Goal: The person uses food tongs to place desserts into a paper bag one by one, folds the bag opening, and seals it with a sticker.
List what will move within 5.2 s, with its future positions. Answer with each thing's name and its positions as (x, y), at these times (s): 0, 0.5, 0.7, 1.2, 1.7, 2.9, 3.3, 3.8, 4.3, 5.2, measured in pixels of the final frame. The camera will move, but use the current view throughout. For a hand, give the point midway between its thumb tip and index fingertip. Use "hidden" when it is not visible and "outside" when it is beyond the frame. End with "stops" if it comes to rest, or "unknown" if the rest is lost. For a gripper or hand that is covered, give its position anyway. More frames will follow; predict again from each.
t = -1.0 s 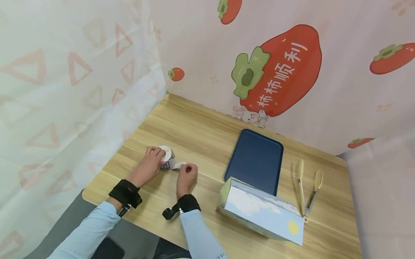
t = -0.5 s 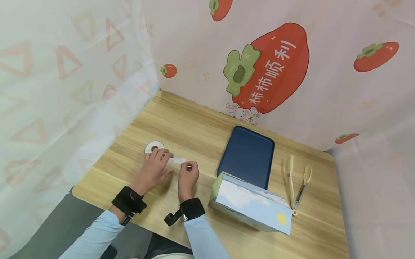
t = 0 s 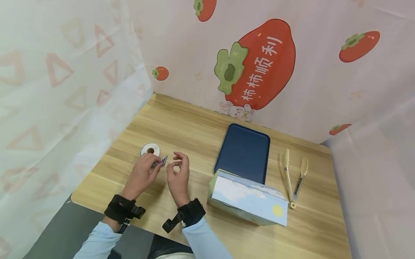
blue and white sticker: (161, 163) (172, 169) (193, 179) (262, 207) (246, 205) (246, 205) (247, 210) stops
left hand: (158, 164) (162, 162) (179, 161) (239, 189) (239, 188) (239, 188) (208, 155) (199, 143) (199, 145) (235, 192)
right hand: (167, 159) (170, 166) (193, 172) (267, 198) (246, 197) (242, 205) (309, 190) (303, 179) (299, 179) (306, 193)

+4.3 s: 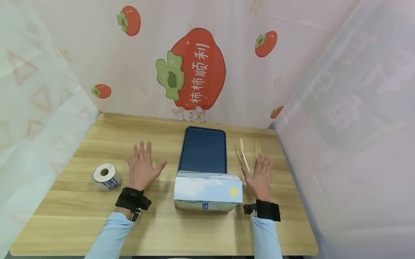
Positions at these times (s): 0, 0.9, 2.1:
left hand: (153, 153) (190, 187) (194, 185)
right hand: (250, 162) (253, 172) (205, 199)

